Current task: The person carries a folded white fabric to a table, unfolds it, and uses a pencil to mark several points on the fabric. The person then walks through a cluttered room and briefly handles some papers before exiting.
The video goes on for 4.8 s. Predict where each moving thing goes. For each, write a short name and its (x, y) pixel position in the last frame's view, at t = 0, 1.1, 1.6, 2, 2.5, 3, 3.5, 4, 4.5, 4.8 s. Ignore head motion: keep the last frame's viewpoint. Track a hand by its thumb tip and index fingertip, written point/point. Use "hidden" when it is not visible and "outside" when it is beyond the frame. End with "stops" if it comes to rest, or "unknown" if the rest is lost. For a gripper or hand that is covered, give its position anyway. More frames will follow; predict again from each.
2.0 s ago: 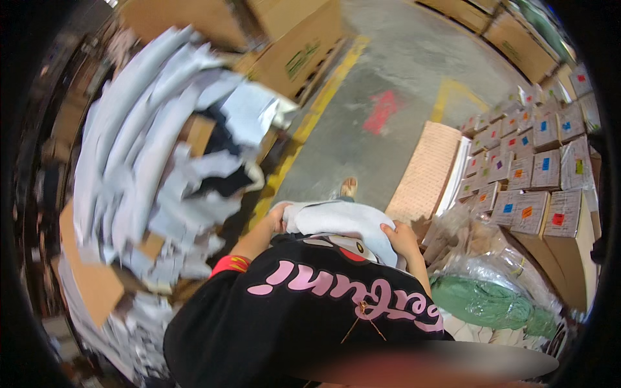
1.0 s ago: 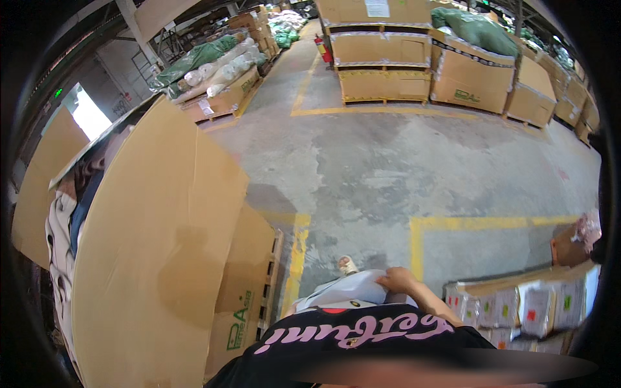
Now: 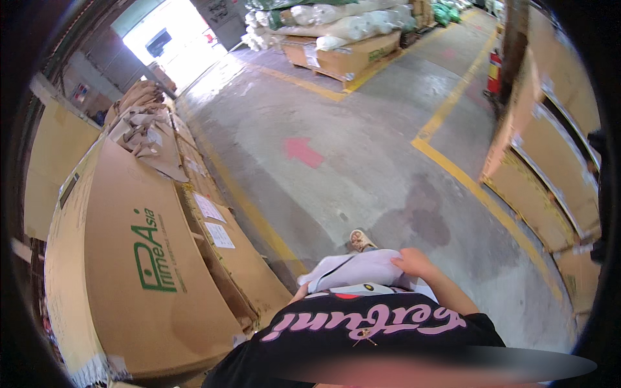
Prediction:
large white leather sheet: (354, 269) (262, 89) (233, 66) (214, 66) (201, 62) (194, 59) (190, 56) (185, 57) (182, 56) (180, 55)
right hand: (393, 262)/(403, 261) (273, 76)/(280, 77) (242, 57)/(248, 58) (221, 58)/(225, 58) (206, 55)/(210, 55) (198, 54)/(201, 54) (194, 52)/(197, 52) (188, 54)/(190, 54) (186, 51)/(188, 51) (183, 51)/(185, 51)

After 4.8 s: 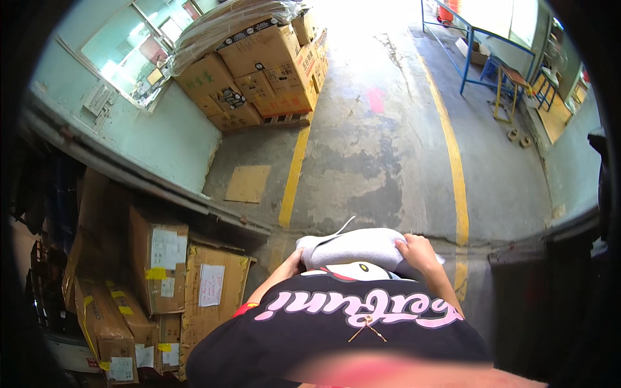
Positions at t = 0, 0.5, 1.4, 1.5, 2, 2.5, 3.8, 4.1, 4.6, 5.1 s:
large white leather sheet: (353, 248) (375, 119) (381, 44) (381, 36) (377, 20) (381, 9) outside outside stops
right hand: (396, 242)/(405, 245) (407, 114)/(414, 122) (395, 36)/(400, 41) (396, 28)/(400, 33) (387, 12)/(390, 15) (391, 4)/(394, 7) outside outside (460, 2)/(462, 5) outside

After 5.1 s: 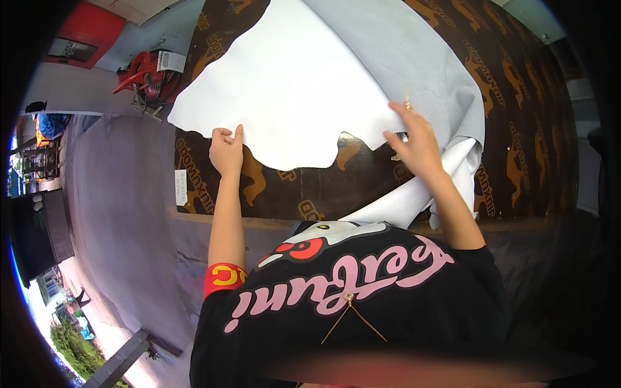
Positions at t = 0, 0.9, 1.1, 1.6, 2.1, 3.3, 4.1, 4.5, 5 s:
large white leather sheet: (349, 92) (360, 76) (343, 73) (319, 110) (314, 104) (307, 121) (368, 122) (367, 117) (386, 149)
thin gold marking pencil: (407, 100) (461, 136) (487, 99) (495, 190) (453, 109) (482, 198) (524, 187) (537, 183) (497, 202)
left hand: (237, 128)/(228, 136) (258, 119)/(260, 126) (204, 113)/(208, 111) (162, 165)/(163, 172) (173, 155)/(184, 170) (125, 165)/(122, 168) (218, 137)/(200, 139) unknown
right hand: (390, 135)/(395, 107) (437, 142)/(450, 138) (463, 109)/(476, 115) (481, 183)/(483, 183) (429, 128)/(440, 113) (447, 188)/(474, 184) (534, 126)/(527, 128) (518, 180)/(529, 174) (482, 210)/(493, 201)

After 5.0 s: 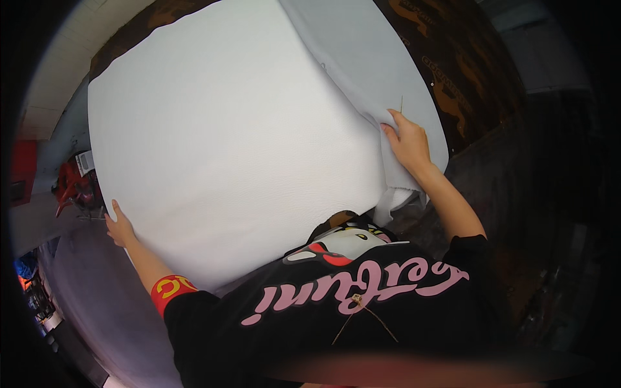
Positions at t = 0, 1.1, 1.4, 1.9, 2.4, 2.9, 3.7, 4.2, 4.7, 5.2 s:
large white leather sheet: (262, 136) (276, 99) (281, 82) (292, 83) (292, 83) (323, 62) (415, 63) (438, 59) (486, 36) (491, 43)
thin gold marking pencil: (401, 106) hidden hidden outside outside (462, 34) (498, 62) (510, 74) (538, 61) (523, 43)
left hand: (115, 202)/(105, 214) (108, 228)/(102, 247) (110, 228)/(102, 236) unknown
right hand: (387, 126)/(397, 110) (410, 62)/(417, 53) (489, 25)/(492, 28) outside outside (445, 32)/(452, 24) (498, 63)/(500, 61) (508, 77)/(508, 72) (541, 67)/(536, 63) (523, 68)/(519, 67)

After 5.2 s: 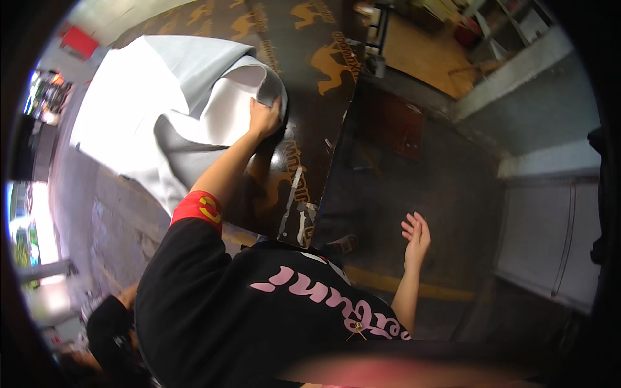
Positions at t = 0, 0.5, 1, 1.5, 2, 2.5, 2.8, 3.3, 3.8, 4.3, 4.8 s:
large white leather sheet: (165, 112) (189, 123) (168, 119) (213, 76) (271, 82) (266, 94) stops
thin gold marking pencil: (343, 133) (369, 95) (202, 69) (229, 82) (262, 98) (298, 119) (281, 151) (316, 61) (367, 30) (323, 70) (320, 66)
left hand: (279, 96)/(276, 91) (310, 116)/(277, 101) (295, 143)/(286, 141) (344, 95)/(338, 90) (320, 130)/(301, 122) (287, 176)/(270, 174) (283, 181)/(270, 179) stops
right hand: (420, 223)/(415, 215) (360, 110)/(354, 102) (217, 84)/(205, 78) outside (339, 19)/(322, 25) (291, 126)/(290, 128) (277, 155)/(280, 151) (307, 68)/(312, 68) (359, 31)/(363, 34) (318, 76)/(318, 78) (317, 74)/(318, 76)

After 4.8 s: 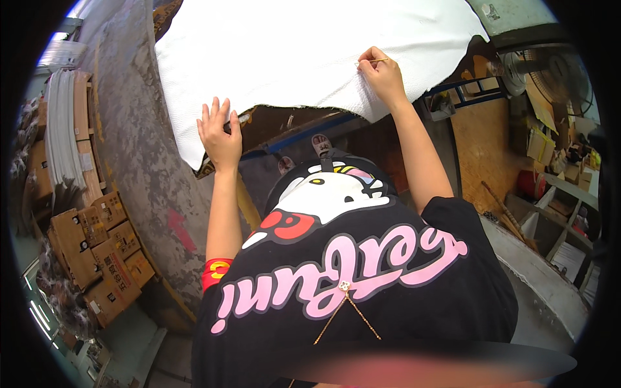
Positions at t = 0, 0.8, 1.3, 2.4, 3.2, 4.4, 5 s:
thin gold marking pencil: (374, 61) (407, 54) (430, 24) (454, 18) outside outside outside
right hand: (362, 63)/(363, 65) (395, 49)/(391, 51) (425, 21)/(418, 25) (447, 12)/(440, 13) outside outside outside

